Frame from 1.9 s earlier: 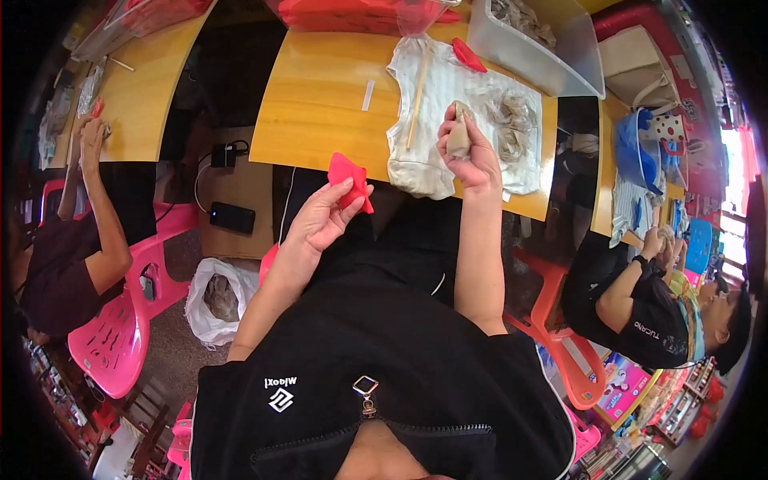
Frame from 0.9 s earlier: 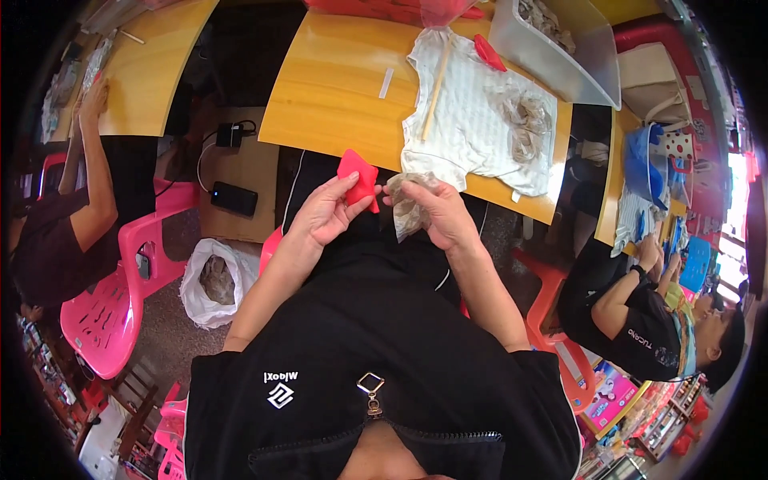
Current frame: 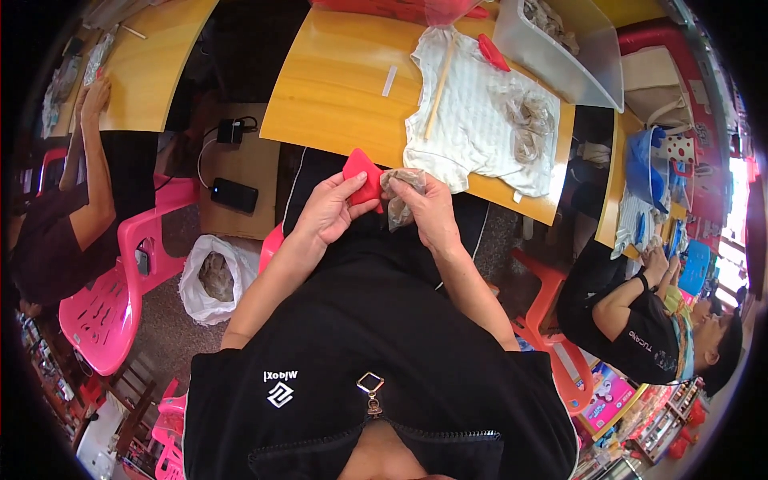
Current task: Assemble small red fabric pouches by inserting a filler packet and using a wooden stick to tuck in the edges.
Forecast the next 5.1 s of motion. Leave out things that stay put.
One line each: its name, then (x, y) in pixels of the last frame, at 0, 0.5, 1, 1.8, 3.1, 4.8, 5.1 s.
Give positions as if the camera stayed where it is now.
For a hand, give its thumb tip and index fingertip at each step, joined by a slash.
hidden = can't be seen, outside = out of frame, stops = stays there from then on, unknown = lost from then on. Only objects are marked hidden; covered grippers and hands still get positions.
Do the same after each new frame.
small red fabric pouch: (362, 178) (370, 178) (376, 174) (372, 172) (367, 177) (376, 190) (367, 191)
beige filler packet: (402, 196) (403, 197) (405, 195) (404, 196) (388, 200) (388, 217) (387, 216)
left hand: (361, 173)/(369, 171) (375, 181)/(365, 175) (381, 186)/(380, 186) (380, 181)/(367, 153) (379, 187)/(381, 183) (385, 200)/(385, 200) (375, 198)/(376, 200)
right hand: (392, 182)/(388, 177) (393, 186)/(391, 181) (393, 186)/(393, 179) (392, 187)/(392, 179) (388, 187)/(383, 180) (385, 197)/(391, 189) (386, 204)/(383, 199)

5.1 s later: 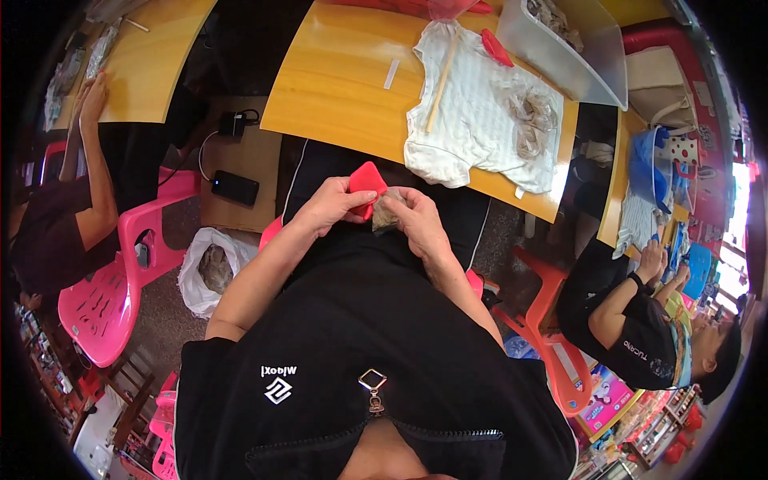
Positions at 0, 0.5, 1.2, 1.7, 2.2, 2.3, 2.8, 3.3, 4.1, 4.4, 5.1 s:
beige filler packet: (386, 210) (382, 211) (382, 207) (381, 203) (384, 204) (385, 203) (375, 204) (388, 170) (403, 172) (399, 175) (400, 180)
left hand: (375, 192)/(377, 193) (376, 184)/(383, 191) (371, 178)/(370, 176) (371, 177)/(376, 182) (373, 184)/(376, 188) (375, 185)/(375, 190) (368, 181)/(379, 188) (361, 154)/(367, 148) (371, 161)/(372, 155) (368, 155)/(373, 150) (371, 151)/(376, 145)
right hand: (386, 198)/(383, 193) (386, 191)/(375, 187) (390, 188)/(383, 180) (389, 186)/(385, 180) (369, 211)/(379, 183) (370, 212)/(379, 183) (388, 207)/(379, 171) (391, 174)/(387, 164) (395, 175)/(408, 161) (385, 179)/(401, 150) (389, 182)/(398, 165)

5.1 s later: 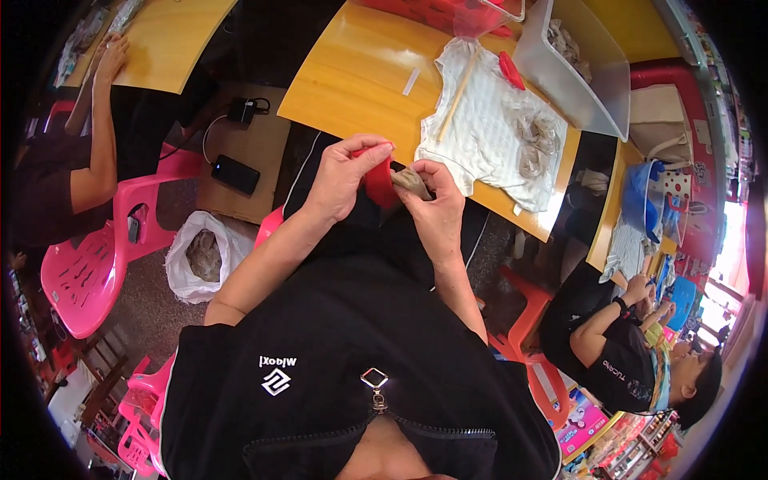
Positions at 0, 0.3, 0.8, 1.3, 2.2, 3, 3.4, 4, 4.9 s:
small red fabric pouch: (378, 180) (377, 184) (387, 178) (386, 181) (380, 171) (384, 170) (381, 176) (382, 172) (377, 162)
beige filler packet: (409, 182) (403, 183) (406, 176) (414, 178) (404, 176) (402, 173) (405, 177) (402, 170) (392, 162)
right hand: (399, 183)/(409, 168) (395, 184)/(408, 166) (407, 175)/(413, 161) (407, 174)/(417, 160) (407, 176)/(412, 163) (398, 175)/(398, 163) (395, 174)/(399, 163) (398, 175)/(403, 164) (394, 169)/(393, 157)

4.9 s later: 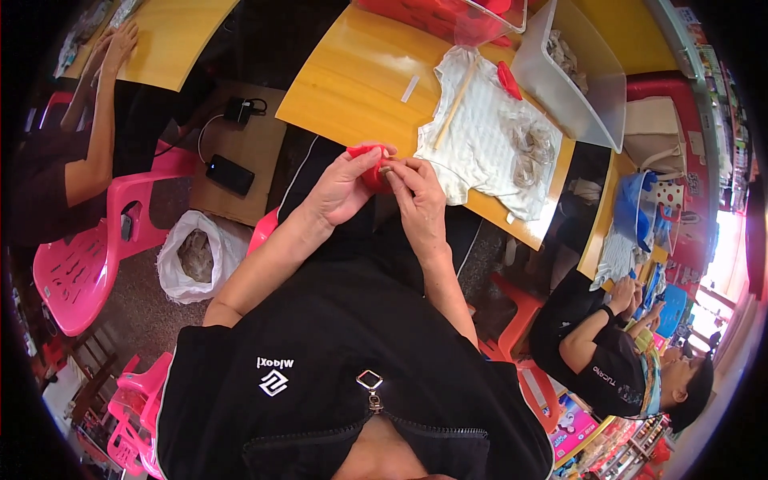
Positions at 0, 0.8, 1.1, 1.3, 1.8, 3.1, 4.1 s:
small red fabric pouch: (373, 168) (409, 158) (393, 169) (392, 174) (379, 165) (375, 138) (373, 169)
beige filler packet: (389, 169) (427, 153) (410, 163) (406, 170) (394, 170) (393, 139) hidden
left hand: (374, 149)/(387, 147) (397, 192)/(409, 184) (392, 174)/(401, 163) (391, 179)/(399, 169) (384, 176)/(392, 168) (364, 142)/(373, 131) (374, 156)/(376, 141)
right hand: (391, 175)/(389, 164) (424, 165)/(424, 154) (411, 169)/(411, 162) (413, 174)/(412, 165) (396, 181)/(395, 168) (393, 142)/(390, 131) (380, 160)/(382, 150)

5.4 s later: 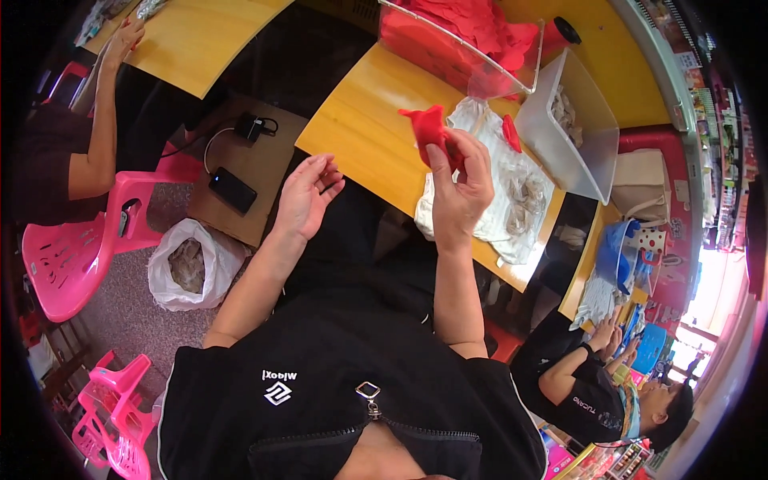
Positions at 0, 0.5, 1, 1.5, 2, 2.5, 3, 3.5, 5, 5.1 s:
small red fabric pouch: (432, 134) (401, 147) (389, 163) (397, 170) (397, 160) (384, 174) (397, 175) (390, 153) (375, 187) (375, 188)
left hand: (319, 161)/(328, 158) (336, 179)/(344, 181) (379, 192)/(385, 164) (364, 183)/(370, 152) (343, 180)/(348, 170) (372, 174)/(377, 160) (366, 180)/(373, 168) (350, 196)/(357, 193) (353, 176)/(362, 175) (354, 174)/(363, 172)
right hand: (421, 151)/(433, 138) (418, 147)/(414, 140) (407, 164)/(406, 157) (405, 183)/(415, 165) (414, 164)/(418, 153) (391, 191)/(400, 172) (411, 175)/(413, 164) (398, 146)/(403, 143) (386, 195)/(398, 188) (385, 200)/(397, 191)

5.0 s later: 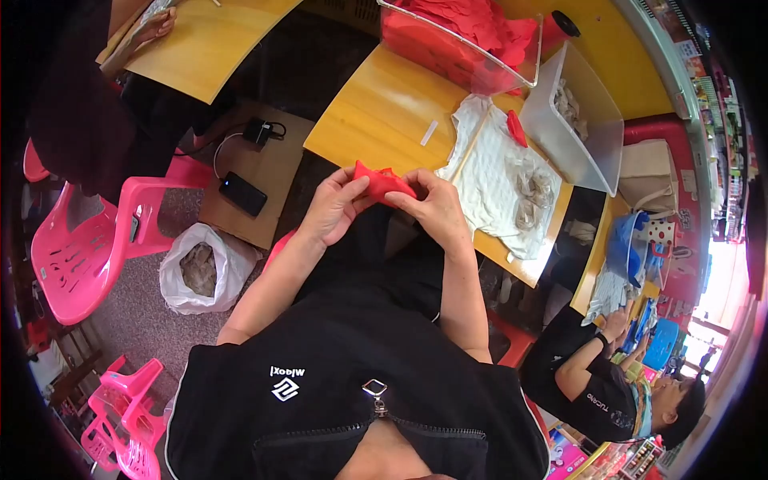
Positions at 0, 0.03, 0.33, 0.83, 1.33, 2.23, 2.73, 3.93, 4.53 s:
small red fabric pouch: (383, 185) (384, 186) (396, 208) (444, 276) (478, 296) (438, 288) (443, 293) (429, 296) (431, 290)
left hand: (361, 175)/(370, 173) (362, 173)/(371, 171) (377, 181)/(383, 183) (378, 221)/(385, 221) (304, 183)/(319, 183) (275, 172)/(295, 173) stops
right hand: (394, 192)/(406, 185) (394, 197)/(406, 188) (421, 197)/(406, 197) (449, 288)/(453, 279) (481, 295)/(479, 297) (437, 280)/(438, 281) (440, 278)/(440, 281) (423, 288)/(422, 292) (434, 286)/(438, 292)

